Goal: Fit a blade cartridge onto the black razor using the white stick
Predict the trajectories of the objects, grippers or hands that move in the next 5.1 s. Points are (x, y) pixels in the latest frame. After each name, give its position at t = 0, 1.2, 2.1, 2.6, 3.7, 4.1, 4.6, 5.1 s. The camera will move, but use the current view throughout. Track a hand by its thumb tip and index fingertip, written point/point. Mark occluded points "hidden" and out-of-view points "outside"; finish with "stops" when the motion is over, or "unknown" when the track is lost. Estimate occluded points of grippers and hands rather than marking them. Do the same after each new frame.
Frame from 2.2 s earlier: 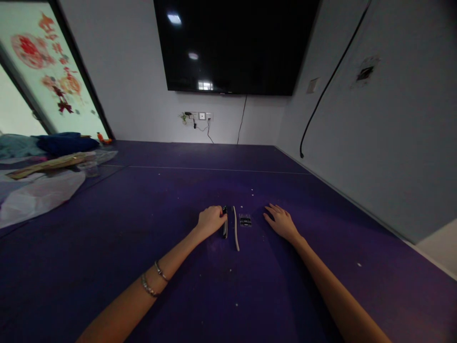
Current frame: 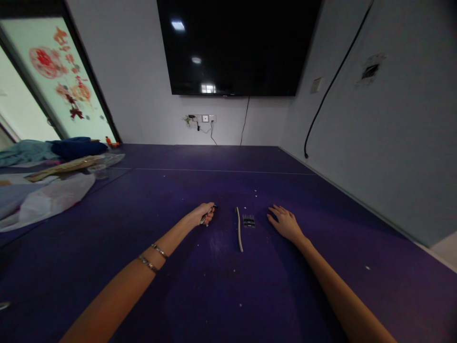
black and silver razor handle: hidden (223, 207) (228, 211) (228, 208) (236, 205) stops
white toothbrush-like stick: (239, 230) (239, 230) (239, 227) (256, 197) (261, 203) (260, 202) (260, 201) (258, 204)
right hand: (269, 216)/(269, 209) (269, 215)/(269, 208) (239, 230)/(242, 237) (264, 201)/(259, 201) (268, 203)/(265, 203) stops

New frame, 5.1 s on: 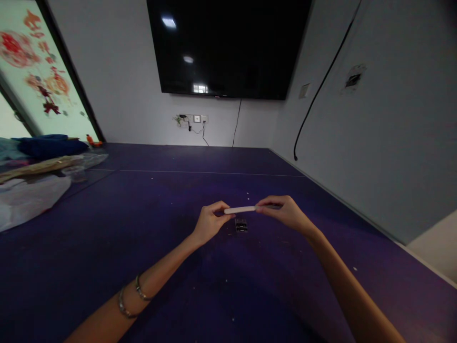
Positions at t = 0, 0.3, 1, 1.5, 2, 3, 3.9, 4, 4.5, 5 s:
black and silver razor handle: (230, 212) (230, 213) (226, 212) (226, 213) (223, 221) (223, 208) (224, 210) (223, 209) (222, 206) (225, 211)
white toothbrush-like stick: (251, 209) (252, 207) (255, 209) (258, 208) (258, 191) (243, 226) (240, 229) (238, 232) (236, 231) (242, 227)
left hand: (234, 216)/(232, 216) (234, 215)/(230, 216) (231, 216)/(228, 215) (233, 217)/(229, 216) (233, 217)/(230, 215) (225, 208)/(228, 211) (226, 211)/(229, 213) stops
right hand: (259, 209)/(256, 209) (259, 207)/(257, 207) (261, 209)/(259, 209) (262, 209)/(261, 209) (261, 197)/(258, 197) (243, 225)/(243, 237) (241, 229)/(239, 242) (240, 231)/(238, 244) stops

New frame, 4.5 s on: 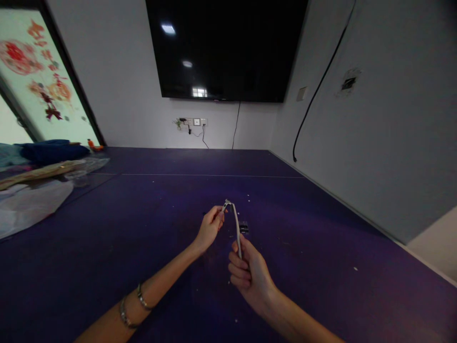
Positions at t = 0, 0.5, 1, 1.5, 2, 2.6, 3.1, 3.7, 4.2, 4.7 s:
black and silver razor handle: (223, 209) (226, 214) (228, 214) (226, 215) (225, 213) (225, 213) (226, 216) (229, 221) (232, 231) (232, 232)
white toothbrush-like stick: (238, 232) (243, 229) (243, 232) (240, 240) (238, 243) (251, 224) (256, 211) (251, 217) (252, 218) (255, 217)
left hand: (226, 211)/(228, 213) (228, 214)/(230, 216) (228, 215)/(232, 217) (229, 216)/(231, 217) (228, 214)/(231, 216) (225, 212)/(231, 215) (228, 214)/(231, 218) (232, 219)/(235, 223) (236, 222)/(239, 228) (236, 221)/(240, 227)
right hand: (240, 235)/(237, 248) (242, 234)/(240, 247) (243, 237)/(239, 251) (241, 242)/(238, 257) (240, 244)/(237, 260) (251, 230)/(244, 236) (257, 211)/(256, 218) (253, 215)/(255, 224) (253, 216)/(254, 224) (256, 214)/(258, 224)

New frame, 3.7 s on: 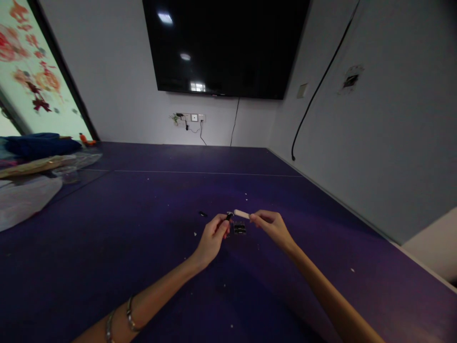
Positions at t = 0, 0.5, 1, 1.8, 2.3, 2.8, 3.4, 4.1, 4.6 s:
black and silver razor handle: (226, 222) (229, 232) (229, 233) (228, 224) (227, 227) (225, 222) (224, 219) (225, 222) (227, 222)
white toothbrush-like stick: (249, 217) (250, 218) (253, 217) (253, 216) (250, 220) (255, 214) (240, 244) (234, 253) (244, 253)
right hand: (251, 216)/(253, 225) (251, 217)/(252, 225) (254, 215)/(256, 224) (254, 215)/(256, 221) (255, 216)/(256, 222) (254, 210)/(250, 216) (243, 239)/(235, 247) (237, 249)/(230, 262) (245, 246)/(237, 259)

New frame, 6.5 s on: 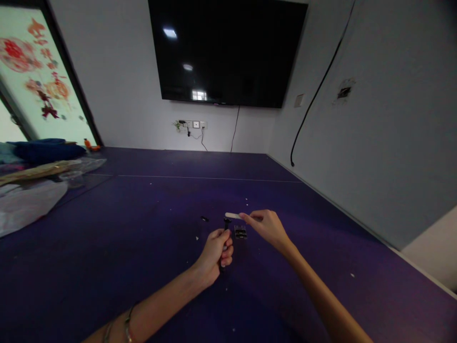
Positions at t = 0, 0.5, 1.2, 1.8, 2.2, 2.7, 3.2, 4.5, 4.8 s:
black and silver razor handle: (225, 234) (224, 236) (224, 237) (223, 232) (224, 232) (229, 229) (229, 229) (216, 218) (216, 218)
white toothbrush-like stick: (241, 217) (243, 215) (246, 219) (252, 214) (250, 219) (243, 222) (245, 221) (235, 252) (234, 252)
left hand: (234, 229)/(227, 237) (234, 227)/(226, 236) (234, 228)/(227, 235) (234, 225)/(228, 231) (233, 225)/(230, 231) (235, 229)/(238, 229) (233, 227)/(235, 227) (220, 212)/(221, 209) (221, 213)/(222, 211)
right hand: (242, 214)/(248, 226) (245, 214)/(252, 227) (247, 217)/(255, 230) (252, 213)/(260, 226) (252, 215)/(262, 227) (247, 218)/(255, 230) (249, 218)/(259, 231) (233, 242)/(237, 246) (232, 238)/(238, 244)

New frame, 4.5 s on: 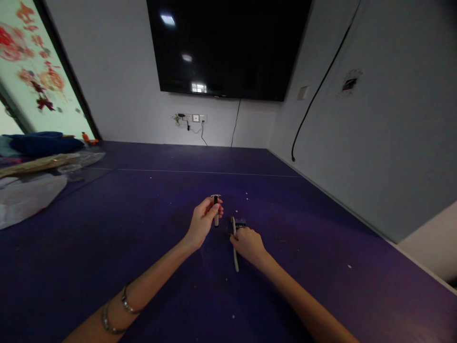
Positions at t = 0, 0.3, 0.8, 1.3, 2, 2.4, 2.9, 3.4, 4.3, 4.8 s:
black and silver razor handle: (216, 211) (217, 211) (224, 218) (223, 218) (223, 220) (224, 221) (224, 222) (222, 220) (226, 218) (232, 225)
left hand: (220, 205)/(222, 203) (221, 206)/(223, 204) (228, 215)/(230, 213) (227, 215)/(229, 213) (228, 217)/(229, 214) (228, 217)/(229, 215) (229, 218)/(230, 216) (227, 214)/(228, 212) (225, 219)/(229, 218) (233, 230)/(234, 226)
right hand: (233, 235)/(237, 239) (232, 231)/(238, 237) (244, 225)/(239, 223) (244, 225)/(239, 225) (245, 226)/(241, 226) (244, 224)/(241, 225) (243, 224)/(239, 226) (241, 215)/(238, 217) (242, 211)/(237, 208) (242, 213)/(233, 211)

